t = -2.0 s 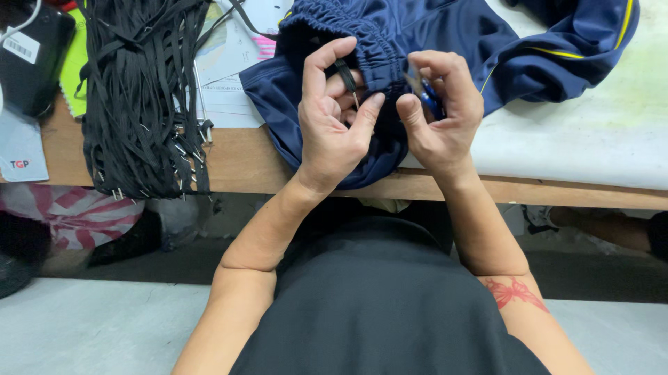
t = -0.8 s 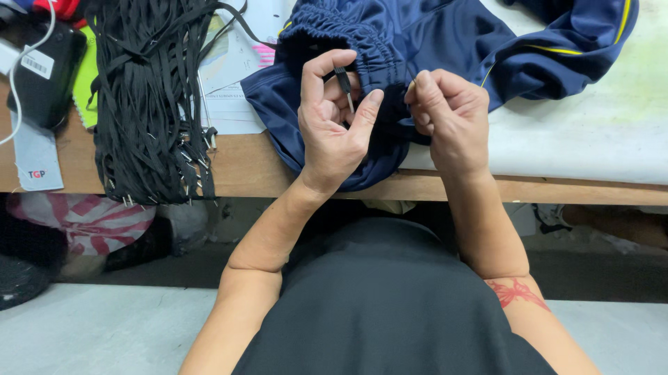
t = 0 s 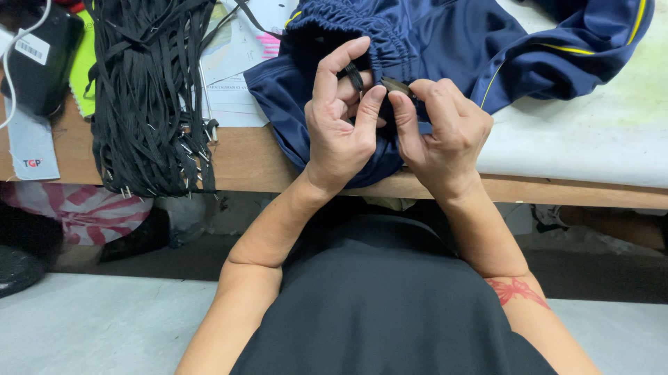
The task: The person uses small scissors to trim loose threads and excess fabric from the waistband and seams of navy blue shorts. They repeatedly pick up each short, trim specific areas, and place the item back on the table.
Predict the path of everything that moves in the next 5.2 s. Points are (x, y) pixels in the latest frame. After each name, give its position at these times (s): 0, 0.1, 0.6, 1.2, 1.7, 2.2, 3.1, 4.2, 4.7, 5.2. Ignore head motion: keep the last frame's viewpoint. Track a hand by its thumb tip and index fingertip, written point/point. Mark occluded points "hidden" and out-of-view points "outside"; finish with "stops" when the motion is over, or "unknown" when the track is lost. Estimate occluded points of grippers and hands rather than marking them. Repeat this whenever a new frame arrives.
small blue-handled thread scissors: (405, 91) (404, 87) (418, 79) (430, 111) (458, 117) (627, 82) (445, 203) (441, 215) (548, 175) (536, 127)
navy pants with yellow piping: (438, 52) (439, 52) (445, 39) (414, 39) (410, 42) (476, 66) (425, 109) (431, 117) stops
left hand: (383, 87)/(362, 45) (384, 86)/(361, 46) (381, 91)/(362, 57) (401, 132)/(398, 100) (318, 145)/(339, 141) (381, 96)/(393, 99) (354, 167)/(354, 158) (357, 137)/(367, 136) (351, 123)/(341, 109) (368, 137)/(364, 72)
right hand: (395, 89)/(412, 91) (396, 87)/(411, 93) (406, 60)/(416, 60) (388, 108)/(426, 66) (441, 105)/(447, 91) (586, 69)/(579, 76) (454, 196)/(451, 188) (456, 197)/(443, 181) (531, 151)/(523, 151) (516, 115)/(508, 125)

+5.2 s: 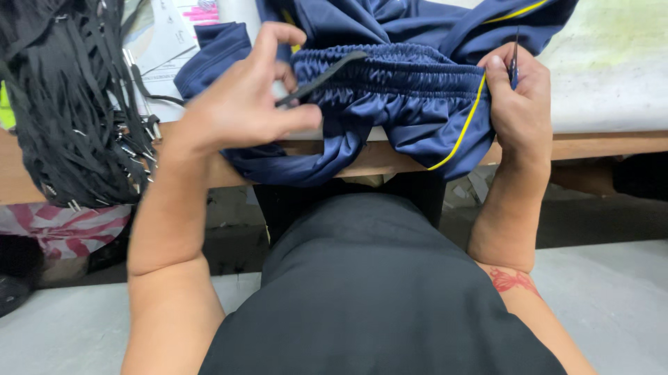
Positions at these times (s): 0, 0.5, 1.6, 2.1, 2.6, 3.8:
small blue-handled thread scissors: (514, 69) (518, 66) hidden (461, 81) (456, 84) (525, 41)
navy pants with yellow piping: (391, 73) (406, 75) (346, 20) (350, 31) (379, 35) (353, 19)
left hand: (319, 114)/(301, 37) (335, 42)/(322, 6) (229, 105)/(241, 104) (278, 89)/(265, 39) (328, 71)/(348, 24) (246, 50)/(224, 48)
right hand: (491, 58)/(482, 72) (494, 58)/(479, 70) (533, 68)/(490, 49) (409, 86)/(448, 39) (437, 74)/(434, 62) (494, 36)/(479, 32)

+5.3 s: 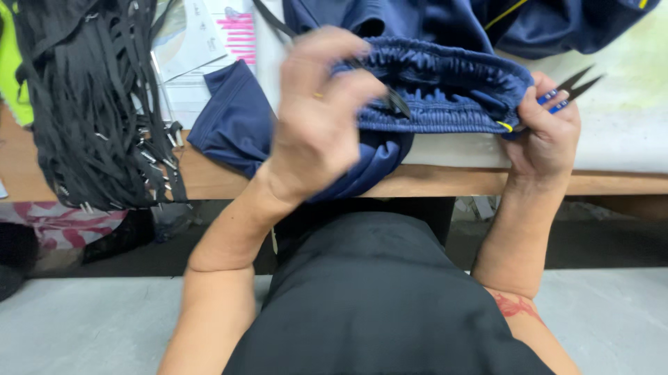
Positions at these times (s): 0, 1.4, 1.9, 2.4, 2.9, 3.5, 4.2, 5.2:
small blue-handled thread scissors: (561, 95) (464, 65) (457, 65) (454, 65) (448, 63) (447, 62) (446, 61) hidden
navy pants with yellow piping: (428, 57) (454, 40) (453, 40) (449, 36) (450, 37) (449, 44) (458, 39) outside
left hand: (359, 98)/(374, 79) (431, 74)/(421, 60) (428, 77)/(430, 57) (428, 75)/(428, 60) (428, 77)/(429, 60) (428, 83)/(425, 66) (432, 85)/(429, 69) outside
right hand: (530, 86)/(517, 85) (478, 63)/(486, 72) (467, 64)/(472, 83) (464, 65)/(471, 77) (456, 63)/(468, 78) (456, 58)/(469, 74) (457, 61)/(468, 69) unknown

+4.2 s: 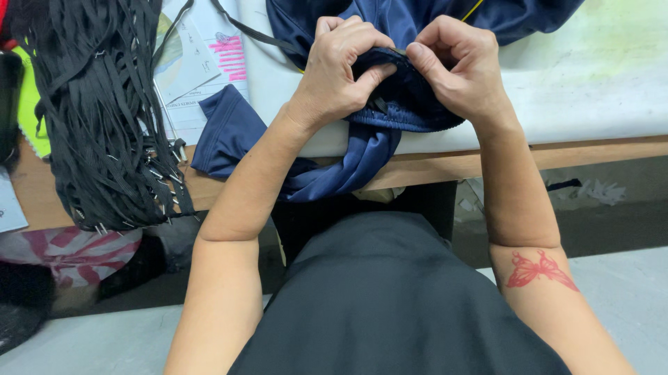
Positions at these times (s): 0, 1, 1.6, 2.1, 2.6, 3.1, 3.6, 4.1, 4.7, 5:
small blue-handled thread scissors: (402, 52) hidden hidden outside outside outside outside outside outside (522, 20)
navy pants with yellow piping: (407, 31) outside outside outside outside outside outside outside outside (429, 3)
left hand: (393, 72)/(387, 57) outside unknown

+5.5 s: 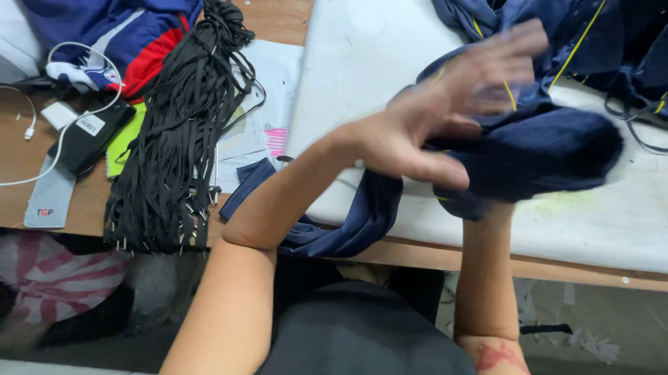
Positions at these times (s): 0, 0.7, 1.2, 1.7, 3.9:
small blue-handled thread scissors: hidden hidden (582, 182) (574, 176) (417, 166)
navy pants with yellow piping: (501, 146) (456, 143) hidden hidden hidden
navy pants with yellow piping: hidden hidden hidden outside (376, 176)
left hand: (456, 180)/(494, 67) (401, 126)/(451, 119) outside outside unknown
right hand: (443, 184)/(461, 142) (544, 189)/(549, 165) (550, 174)/(543, 169) (545, 165)/(539, 165) (390, 177)/(396, 166)

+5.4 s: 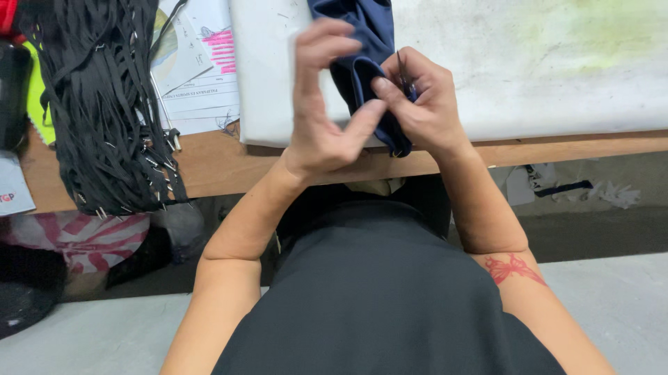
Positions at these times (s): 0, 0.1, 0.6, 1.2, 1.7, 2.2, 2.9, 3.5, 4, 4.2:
small blue-handled thread scissors: (407, 83) (404, 68) (415, 54) (376, 123) (412, 101) (415, 84) (419, 81) (415, 82) (413, 82) (427, 77)
navy pants with yellow piping: (367, 57) (364, 64) (365, 78) (357, 75) (358, 74) (361, 78) stops
left hand: (370, 82)/(347, 44) (373, 78)/(370, 57) (347, 63)/(361, 67) (361, 72)/(375, 55) (368, 91)/(381, 51) (375, 92)/(389, 51) (377, 93)/(394, 48) stops
right hand: (379, 79)/(385, 81) (384, 80)/(384, 83) (393, 63)/(401, 61) (380, 103)/(380, 83) (400, 113)/(423, 68) (390, 88)/(420, 86) (402, 88)/(430, 84) (399, 89)/(426, 87) (398, 86)/(425, 86) (403, 79)/(431, 78)

